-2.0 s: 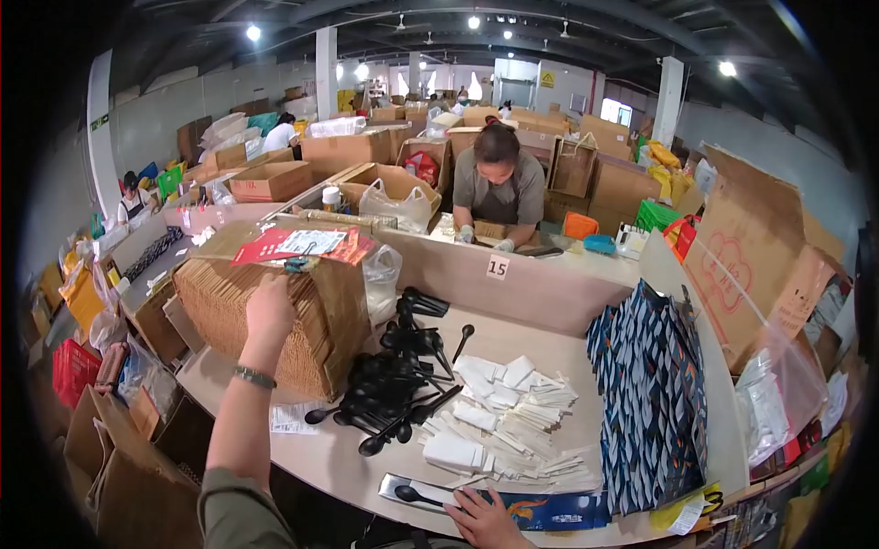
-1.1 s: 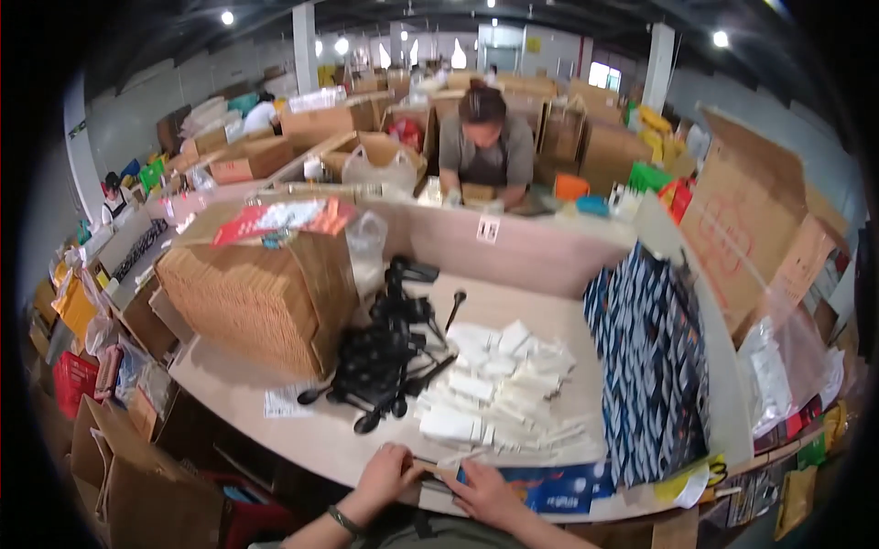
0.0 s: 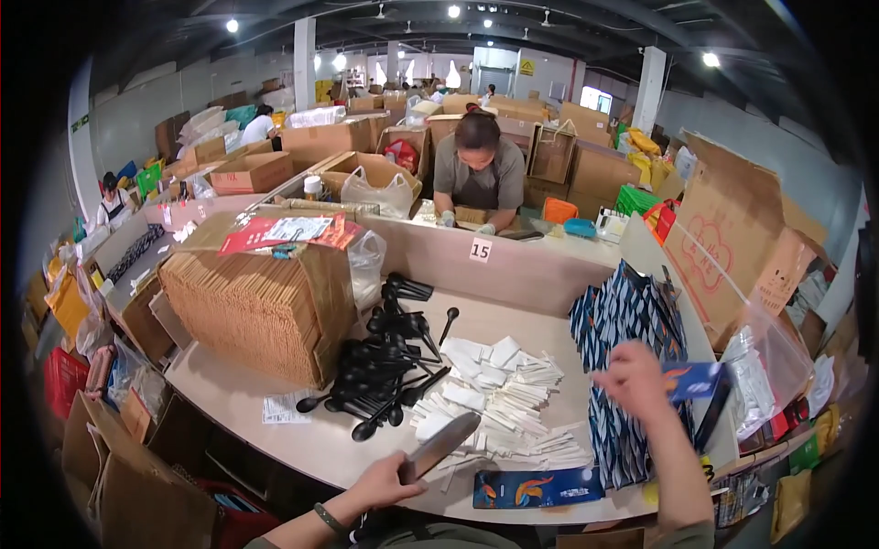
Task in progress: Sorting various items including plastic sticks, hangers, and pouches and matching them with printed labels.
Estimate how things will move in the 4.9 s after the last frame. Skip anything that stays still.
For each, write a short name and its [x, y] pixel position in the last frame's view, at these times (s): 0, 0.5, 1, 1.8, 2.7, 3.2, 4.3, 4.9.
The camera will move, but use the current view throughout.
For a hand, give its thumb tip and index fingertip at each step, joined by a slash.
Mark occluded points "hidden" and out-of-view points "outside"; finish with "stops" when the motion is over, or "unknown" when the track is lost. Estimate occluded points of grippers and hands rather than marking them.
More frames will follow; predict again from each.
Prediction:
metal loading tray: [439, 446] [468, 456] [429, 491] [417, 479] [418, 479] [423, 471] stops
blue printed pouch: [676, 382] [688, 387] [699, 393] [677, 376] hidden hidden hidden hidden
black plastic spoon: hidden hidden hidden hidden hidden hidden [383, 423] [425, 476]
folded white napkin: hidden hidden hidden hidden hidden hidden [423, 473] [441, 474]
left hand: [427, 490]/[409, 475] [440, 501]/[438, 481] [413, 514]/[425, 473] [407, 469]/[404, 449] [418, 494]/[418, 472] [376, 476]/[376, 459] [384, 429]/[378, 421] [352, 394]/[353, 388]
right hand: [598, 385]/[612, 384] [477, 494]/[496, 484] [458, 489]/[462, 488] [678, 371]/[681, 373] [650, 295]/[643, 298] [514, 418]/[521, 421] [448, 485]/[453, 484] [457, 513]/[450, 491]

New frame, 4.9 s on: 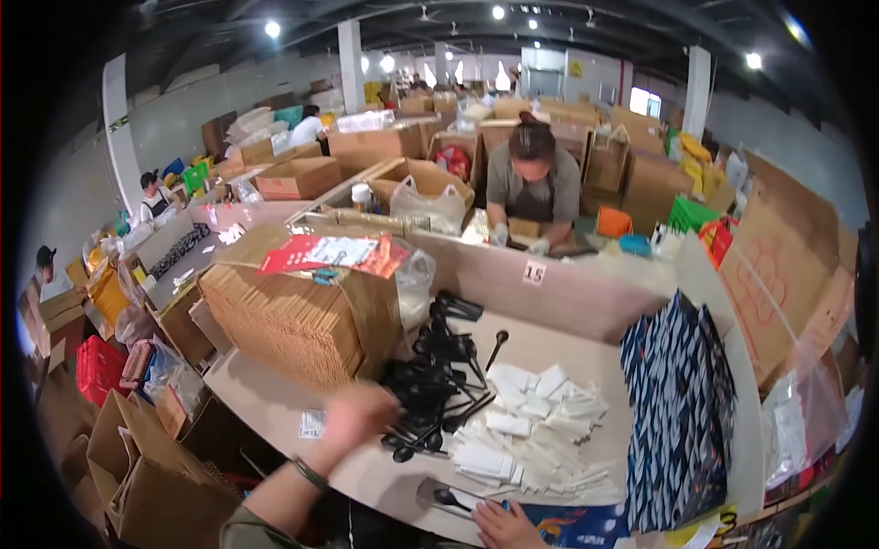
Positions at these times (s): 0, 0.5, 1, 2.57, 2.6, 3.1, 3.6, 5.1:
metal loading tray: [453, 500] [453, 500] [453, 500] [415, 485] [411, 487] [497, 508] [476, 495] [439, 495]
blue printed pouch: [563, 524] [565, 514] [559, 514] [524, 515] [521, 518] [736, 398] hidden hidden
blue printed pouch: hidden hidden hidden hidden hidden [564, 528] [571, 512] [538, 512]
left hand: [386, 419]/[388, 413] [320, 298]/[319, 298] [383, 476]/[389, 474] [461, 516]/[461, 485] [455, 518]/[458, 488] [468, 545]/[476, 527] [445, 519]/[445, 491] [413, 443]/[415, 431]
right hand: [481, 536]/[477, 516] [485, 532]/[483, 513] [494, 524]/[480, 510] [474, 530]/[471, 513] [470, 532]/[466, 515] [567, 509]/[581, 491] [506, 516]/[523, 521] [517, 446]/[520, 443]

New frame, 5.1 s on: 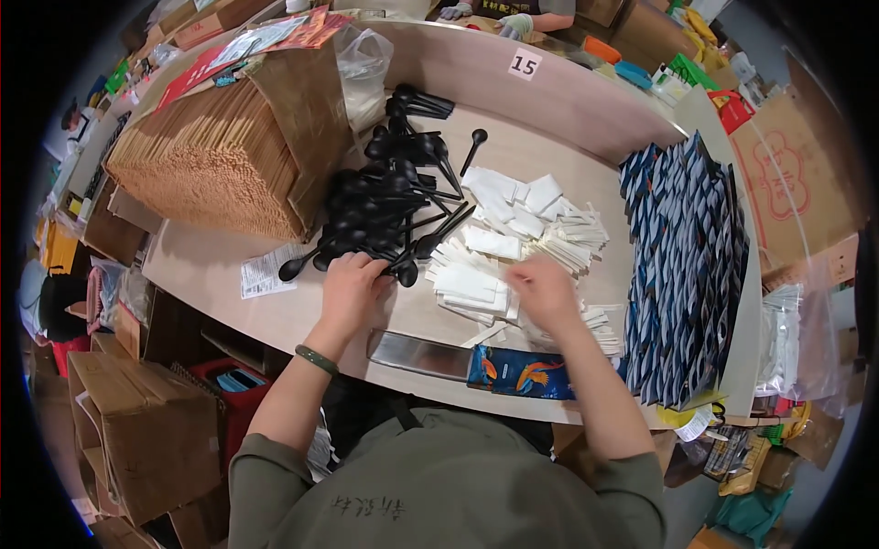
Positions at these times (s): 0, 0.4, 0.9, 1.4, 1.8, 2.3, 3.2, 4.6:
metal loading tray: [420, 355] [420, 355] [420, 355] [420, 355] [420, 355] [420, 355] [406, 334] [459, 359]
blue printed pouch: [538, 375] [538, 375] [538, 375] [549, 379] [559, 386] [548, 372] [546, 383] [572, 375]
black plastic spoon: [382, 273] [356, 296] [408, 333] [418, 345] [418, 345] [418, 345] hidden hidden
folded white napkin: hidden [461, 277] [425, 343] [437, 345] [437, 345] [437, 345] hidden hidden
left hand: [382, 280]/[384, 264] [354, 304]/[353, 293] [397, 340]/[396, 330] [322, 218]/[326, 212] [261, 112]/[250, 112] [314, 322]/[313, 322] [470, 361]/[469, 343] [425, 389]/[424, 345]
right hand: [511, 283]/[513, 279] [476, 299]/[483, 300] [446, 356]/[449, 351] [461, 380]/[454, 359] [460, 385]/[456, 364] [471, 388]/[460, 366] [467, 382]/[471, 359] [497, 368]/[506, 370]

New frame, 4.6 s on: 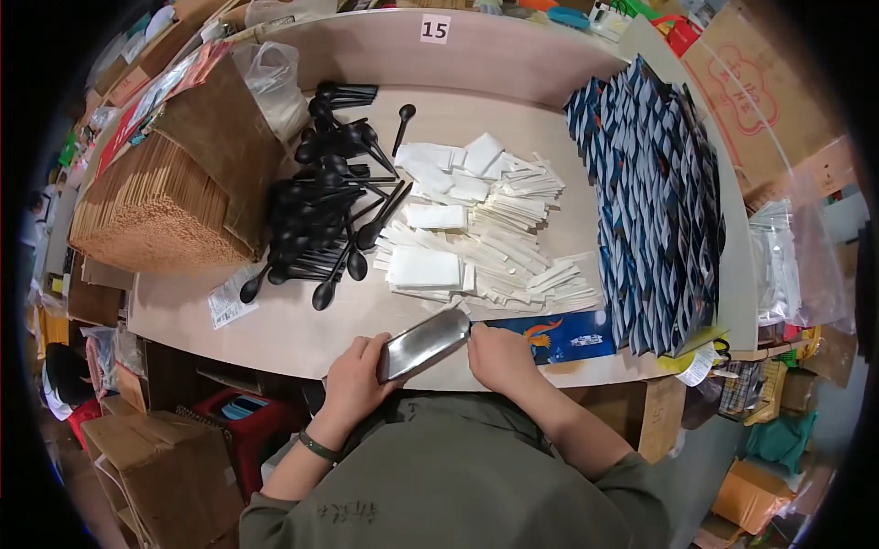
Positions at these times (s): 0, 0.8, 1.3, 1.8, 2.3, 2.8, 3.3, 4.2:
metal loading tray: [423, 344] [381, 351] [381, 351] [381, 351] [381, 351] [381, 351] [381, 351] [372, 329]
blue printed pouch: hidden [508, 348] [508, 348] [508, 348] [516, 346] [528, 347] [536, 348] [509, 353]
black plastic spoon: hidden hidden [340, 269] [315, 283] [373, 348] [370, 361] [370, 361] [384, 341]
wooden chopsticks: hidden hidden hidden hidden hidden hidden [149, 198] [391, 323]
folded white napkin: hidden hidden [414, 268] [378, 351] [395, 345] [395, 345] [395, 345] hidden
left hand: [399, 381]/[386, 337] [351, 342]/[346, 317] [345, 285]/[339, 268] [321, 289]/[317, 278] [363, 354]/[367, 346] [168, 164]/[165, 161] [137, 243]/[139, 233] [383, 332]/[363, 310]
right hand: [468, 345]/[479, 345] [531, 262]/[537, 257] [449, 278]/[450, 276] [410, 356]/[413, 350] [439, 352]/[429, 335] [432, 368]/[417, 352] [451, 367]/[432, 358] [437, 372]/[438, 344]

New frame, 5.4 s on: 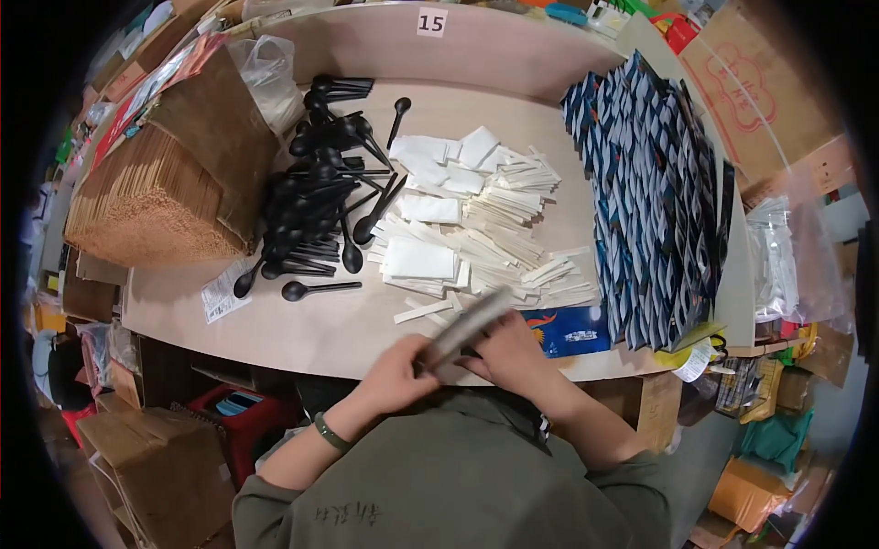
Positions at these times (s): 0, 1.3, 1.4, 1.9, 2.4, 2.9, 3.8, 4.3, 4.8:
metal loading tray: [464, 329] [380, 345] [380, 345] [380, 345] [380, 345] [380, 345] [380, 345] [380, 345] [387, 334]
blue printed pouch: [549, 334] [506, 341] [506, 341] [506, 341] [509, 339] [517, 332] [532, 341] [520, 332] [509, 347]
black plastic spoon: [315, 288] [330, 284] [327, 288] [337, 306] [363, 319] [385, 347] [386, 348] [386, 348] hidden
wooden chopsticks: hidden hidden hidden hidden hidden hidden hidden [338, 333] [390, 326]
folded white napkin: hidden [412, 262] [411, 258] [383, 346] [397, 338] [397, 338] [397, 338] [397, 338] hidden
left hand: [435, 387]/[435, 352] [319, 297]/[318, 287] [320, 300]/[316, 290] [331, 323]/[323, 316] [346, 344]/[342, 335] [360, 356]/[366, 345] [171, 158]/[168, 156] [293, 351]/[297, 350] [388, 333]/[357, 322]
right hand: [462, 358]/[480, 341] [453, 267]/[459, 269] [440, 271]/[446, 273] [409, 345]/[415, 342] [441, 340]/[441, 331] [434, 362]/[424, 343] [434, 365]/[417, 347] [448, 369]/[427, 349] [441, 371]/[433, 338]

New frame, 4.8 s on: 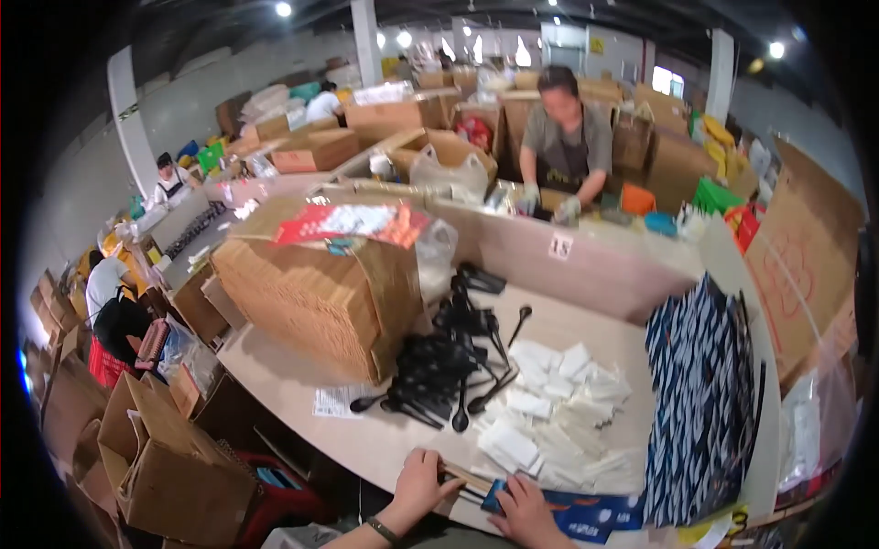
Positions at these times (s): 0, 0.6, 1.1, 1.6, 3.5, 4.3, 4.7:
metal loading tray: [460, 482] [434, 461] [489, 455] [515, 480] [451, 489] stops
blue printed pouch: [556, 512] [522, 493] [749, 401] stops
black plastic spoon: hidden hidden hidden hidden [465, 387] [436, 403] [466, 497]
folded white napkin: hidden hidden hidden hidden [496, 435] [466, 488] [466, 488]
left hand: [460, 481]/[439, 466] [480, 496]/[478, 463] [466, 504]/[458, 490] [481, 519]/[484, 502] [459, 402]/[456, 398] [434, 410]/[430, 402] [453, 499]/[459, 494]
right hand: [493, 521]/[497, 494] [495, 513]/[489, 491] [711, 380]/[718, 371] [517, 515]/[537, 509] [503, 459]/[509, 460] [501, 502]/[508, 490] [495, 519]/[493, 498]

